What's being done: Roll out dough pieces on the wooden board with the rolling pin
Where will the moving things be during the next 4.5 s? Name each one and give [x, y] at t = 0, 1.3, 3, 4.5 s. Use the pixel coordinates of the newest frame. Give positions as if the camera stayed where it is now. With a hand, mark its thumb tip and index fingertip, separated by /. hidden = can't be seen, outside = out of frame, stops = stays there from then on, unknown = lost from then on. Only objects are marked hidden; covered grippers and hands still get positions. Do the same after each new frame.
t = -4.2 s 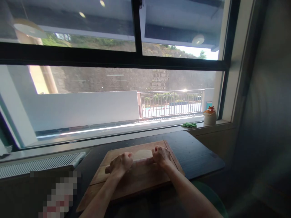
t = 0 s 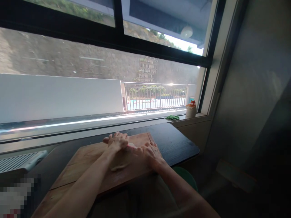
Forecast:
wooden rolling pin: [130, 147] [131, 150] [120, 153] [120, 162]
left hand: [130, 137]/[128, 133] [129, 147]/[128, 142] [101, 151]/[101, 155] [99, 157]/[101, 162]
right hand: [139, 149]/[142, 151] [139, 158]/[139, 156] [136, 145]/[140, 146] [137, 156]/[139, 157]

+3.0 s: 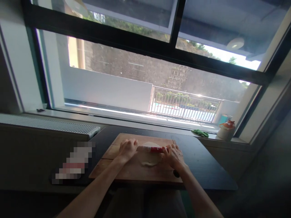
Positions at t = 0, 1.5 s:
wooden rolling pin: [149, 150] [150, 158]
right hand: [164, 148]/[166, 150] [166, 159]/[166, 161]

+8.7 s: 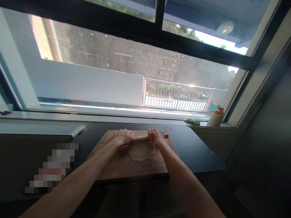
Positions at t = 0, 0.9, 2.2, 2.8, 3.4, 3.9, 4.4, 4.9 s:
wooden rolling pin: [141, 137] [140, 136] [142, 139] [140, 137] [142, 140] [143, 136] [144, 143] [143, 142]
right hand: [150, 130]/[151, 135] [150, 129]/[150, 132] [149, 138]/[151, 138] [147, 134]/[149, 134] [151, 142]/[152, 139] [152, 134]/[153, 136] [154, 146]/[155, 143] [154, 145]/[155, 142]

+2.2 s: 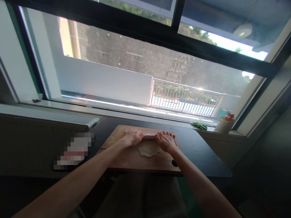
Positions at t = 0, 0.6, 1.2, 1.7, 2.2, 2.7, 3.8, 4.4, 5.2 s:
wooden rolling pin: [150, 136] [148, 134] [150, 138] [151, 134] [152, 140] [151, 139] [151, 145] stops
right hand: [157, 136]/[158, 136] [154, 132]/[156, 133] [158, 140]/[159, 137] [159, 133]/[160, 135] [161, 144]/[162, 141] [161, 143]/[162, 141] [163, 148]/[163, 148] [163, 139]/[164, 144] [163, 143]/[164, 146]

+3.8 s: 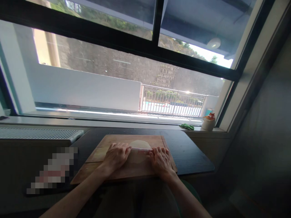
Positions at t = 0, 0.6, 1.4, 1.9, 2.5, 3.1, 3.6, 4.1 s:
wooden rolling pin: [140, 151] [139, 150] [139, 152] [138, 157] [146, 154] [150, 154] [148, 154] [154, 149]
left hand: [131, 148]/[129, 149] [129, 143]/[128, 144] [129, 145]/[128, 146] [128, 153]/[128, 151] [144, 138]/[143, 141] [151, 142]/[151, 138] [144, 142]/[145, 143] [156, 139]/[155, 135]
right hand: [152, 153]/[153, 152] [151, 145]/[153, 149] [152, 148]/[153, 151] [154, 157]/[151, 155] [158, 166]/[155, 158] [160, 166]/[159, 160] [159, 168]/[158, 161] [168, 158]/[167, 159]

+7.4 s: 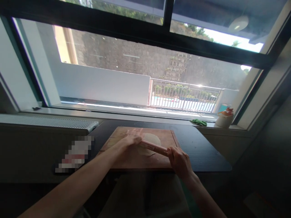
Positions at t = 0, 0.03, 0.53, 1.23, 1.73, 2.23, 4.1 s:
wooden rolling pin: [151, 147] [152, 146] [153, 144] [153, 143] [151, 147] [153, 144] [147, 139]
left hand: [145, 135]/[144, 131] [146, 135]/[144, 131] [147, 136]/[145, 132] [148, 133]/[146, 129] [141, 138]/[142, 136] [146, 133]/[147, 132] [141, 132]/[139, 134]
right hand: [170, 149]/[168, 154] [170, 149]/[169, 154] [172, 146]/[172, 152] [171, 143]/[170, 149] [170, 147]/[169, 153] [170, 143]/[169, 148] [159, 130]/[159, 133]

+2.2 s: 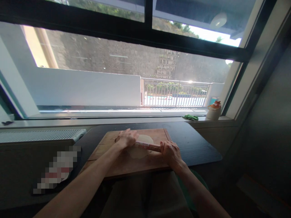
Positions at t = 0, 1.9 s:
wooden rolling pin: [145, 146] [140, 141]
left hand: [138, 135]/[138, 134] [131, 134]/[130, 137]
right hand: [162, 142]/[162, 147] [151, 130]/[152, 133]

